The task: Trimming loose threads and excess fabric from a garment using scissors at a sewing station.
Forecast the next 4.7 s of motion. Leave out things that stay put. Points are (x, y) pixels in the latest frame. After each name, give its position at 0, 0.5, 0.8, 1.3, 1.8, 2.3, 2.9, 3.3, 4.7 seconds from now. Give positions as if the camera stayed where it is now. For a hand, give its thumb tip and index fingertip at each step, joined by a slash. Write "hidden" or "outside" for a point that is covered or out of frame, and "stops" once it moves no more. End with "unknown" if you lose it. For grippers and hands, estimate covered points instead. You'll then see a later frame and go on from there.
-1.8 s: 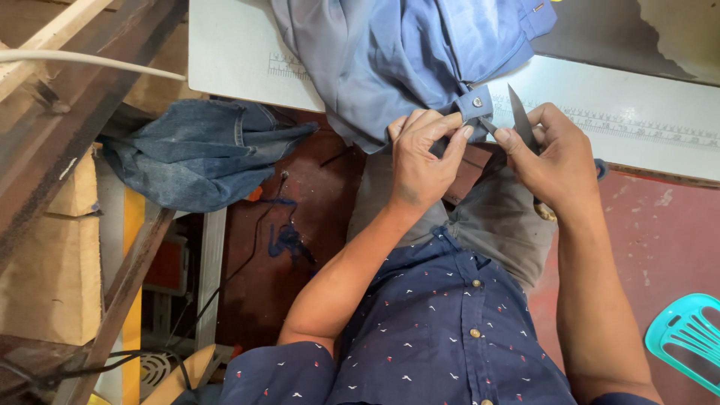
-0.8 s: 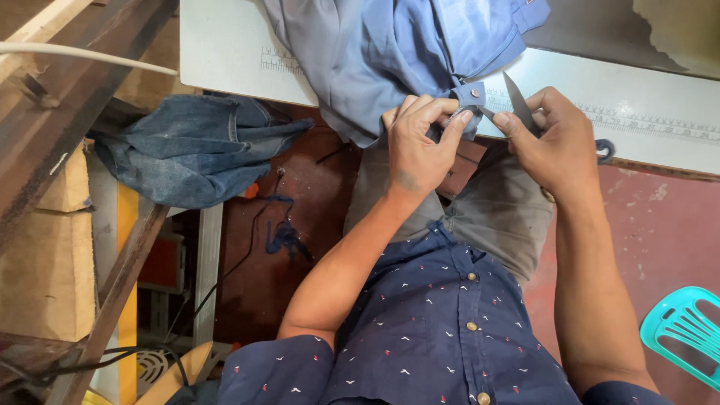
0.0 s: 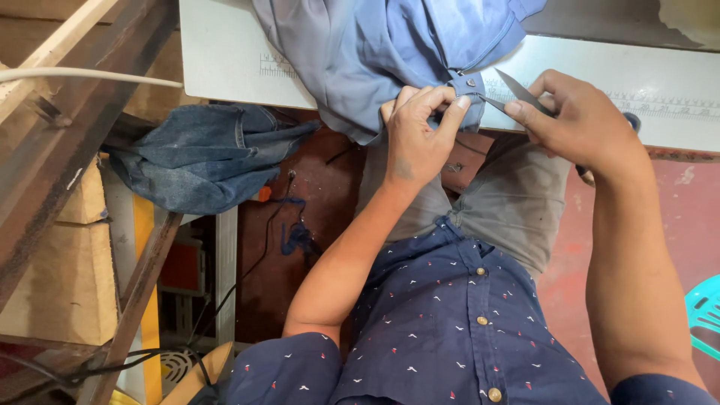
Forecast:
large tailor's scissors: (557, 121) (534, 105) (528, 102) (522, 107) (519, 113) (522, 117) (527, 104) (527, 99) (529, 85)
left hand: (465, 101)/(458, 115) (471, 104)/(454, 117) (475, 106)/(455, 100) (458, 102)/(457, 110) (461, 105)/(455, 119) (463, 99)/(462, 101) (442, 80)/(445, 94) (467, 111)/(462, 111) (468, 93)/(459, 105)
right hand: (511, 107)/(534, 119) (492, 98)/(517, 108) (497, 93)/(509, 104) (490, 91)/(501, 100) (486, 105)/(497, 115) (493, 112)/(490, 112) (491, 98)/(496, 103) (498, 91)/(495, 96) (497, 83)/(501, 87)

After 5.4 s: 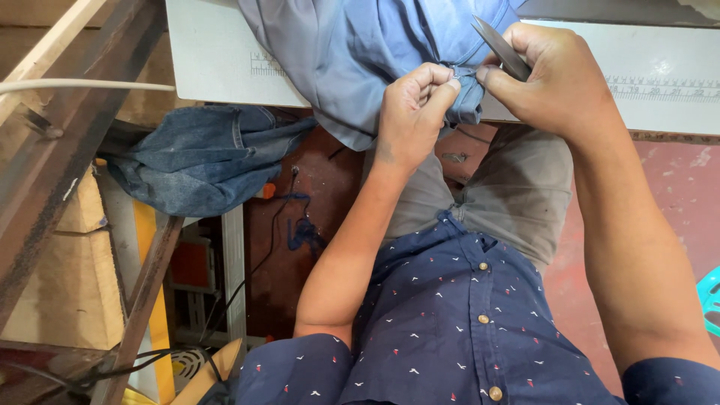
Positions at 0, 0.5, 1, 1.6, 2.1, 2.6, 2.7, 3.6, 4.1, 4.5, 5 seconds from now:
large tailor's scissors: (525, 75) (528, 75) (524, 81) (522, 67) (535, 74) (536, 133) (536, 136) (525, 144) (526, 146) (519, 147) (539, 141)
left hand: (454, 83)/(454, 98) (457, 90)/(456, 97) (467, 83)/(455, 94) (464, 84)/(458, 91) (463, 79)/(457, 90) (465, 107)/(464, 103) (465, 113)/(465, 103) (466, 124)/(463, 129) (466, 123)/(468, 121) (470, 121)/(464, 117) (466, 117)/(467, 116)
right hand: (490, 74)/(495, 78) (491, 75)/(493, 77) (490, 84)/(496, 76) (486, 69)/(501, 74) (495, 69)/(507, 56) (496, 121)/(521, 129) (496, 123)/(520, 131) (493, 125)/(513, 136) (493, 125)/(518, 137) (490, 127)/(503, 133) (501, 122)/(528, 131)

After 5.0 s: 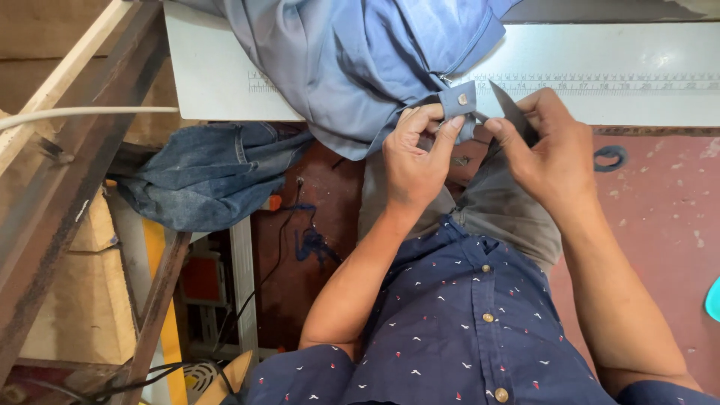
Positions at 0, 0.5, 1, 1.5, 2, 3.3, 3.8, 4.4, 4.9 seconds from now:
light blue trousers: (364, 61) (367, 60) (374, 71) (378, 69) (368, 55) (368, 51) (366, 46) (365, 36) (364, 51)
large tailor's scissors: (533, 141) (532, 150) (552, 155) (543, 182) (554, 136) (551, 93) (561, 83) (560, 85) (566, 111)
left hand: (458, 121)/(459, 120) (456, 125)/(459, 123) (470, 143)/(483, 153) (475, 152)/(477, 156) (486, 125)/(485, 125) (478, 92)/(479, 109) (494, 103)/(483, 108) (498, 111)/(472, 105) (490, 97)/(475, 96)
right hand: (494, 124)/(521, 131) (490, 138)/(513, 140) (501, 158)/(522, 134) (507, 170)/(513, 165) (504, 121)/(513, 104) (509, 85)/(515, 89) (525, 69)/(528, 74) (523, 71)/(526, 82) (531, 101)/(552, 108)

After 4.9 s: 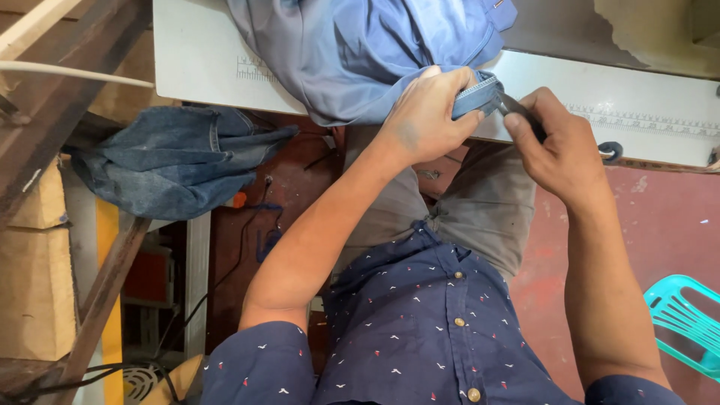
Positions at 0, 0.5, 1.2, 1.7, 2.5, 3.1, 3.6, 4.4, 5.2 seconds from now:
light blue trousers: (362, 54) (365, 48) (360, 40) (350, 21) (352, 19) (358, 19) (359, 17) (355, 22) (356, 25)
large tailor's scissors: (540, 132) (527, 129) (531, 120) (525, 126) (512, 146) (510, 146) (556, 129) (511, 154) (507, 151)
left hand: (476, 112)/(463, 109) (496, 92)/(461, 116) (484, 86)/(486, 98) (487, 84)/(488, 88) (479, 98)/(477, 102) (487, 91)/(484, 106) (453, 94)/(457, 92) (474, 102)/(481, 103) (470, 108)/(473, 108)
right hand: (511, 119)/(528, 128) (518, 105)/(523, 119) (496, 91)/(509, 88) (526, 103)/(515, 105) (496, 120)/(497, 125) (495, 121)/(495, 125) (559, 104)/(554, 118) (490, 129)/(497, 131) (489, 126)/(494, 130)

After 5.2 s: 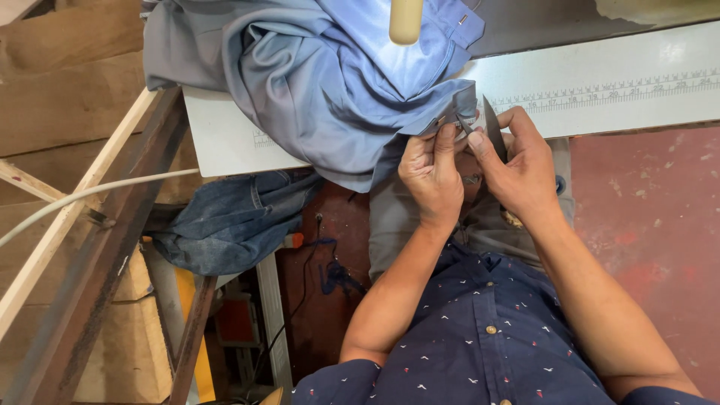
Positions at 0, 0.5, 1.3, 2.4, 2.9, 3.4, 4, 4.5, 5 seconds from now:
light blue trousers: (328, 85) (327, 85) (333, 90) (339, 97) stops
large tailor's scissors: (503, 155) (504, 161) (501, 135) (521, 150) (522, 146) (521, 145) (518, 146) (520, 149) (526, 143)
left hand: (451, 126)/(455, 124) (443, 115)/(448, 122) (448, 139)/(450, 134) (446, 132)/(427, 130) (447, 134)/(431, 131) stops
right hand: (477, 136)/(485, 138) (475, 141)/(485, 140) (467, 118)/(474, 108) (483, 139)/(518, 137) (485, 136)/(518, 134) (485, 134)/(518, 133) (483, 129)/(513, 129) (484, 130)/(505, 125) (492, 125)/(511, 119)

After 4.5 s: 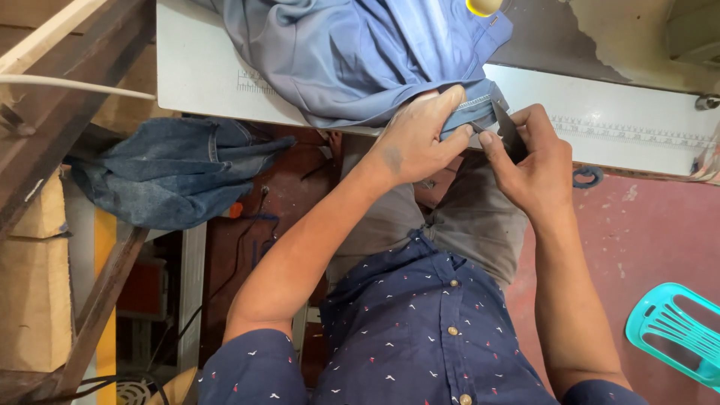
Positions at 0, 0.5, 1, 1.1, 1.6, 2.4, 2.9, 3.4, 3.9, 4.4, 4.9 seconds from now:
large tailor's scissors: (521, 156) (526, 153) (522, 151) (520, 152) (519, 153) (516, 154) (555, 147) (615, 107) stops
left hand: (473, 129)/(450, 124) (476, 125)/(450, 122) (473, 125)/(449, 121) (472, 125)/(448, 123) (470, 127)/(450, 122) (470, 128)/(461, 120) (468, 111)/(459, 111) (496, 110)/(480, 96) (482, 112)/(479, 116) (466, 100)/(464, 108) (456, 100)/(454, 102)
right hand: (489, 132)/(508, 132) (497, 129)/(515, 128) (493, 127)/(509, 128) (492, 126)/(510, 126) (491, 125)/(508, 127) (490, 127)/(506, 127) (515, 127)/(537, 127) (552, 94)/(551, 87) (491, 113)/(487, 126) (484, 117)/(479, 130) (479, 103)/(488, 126)

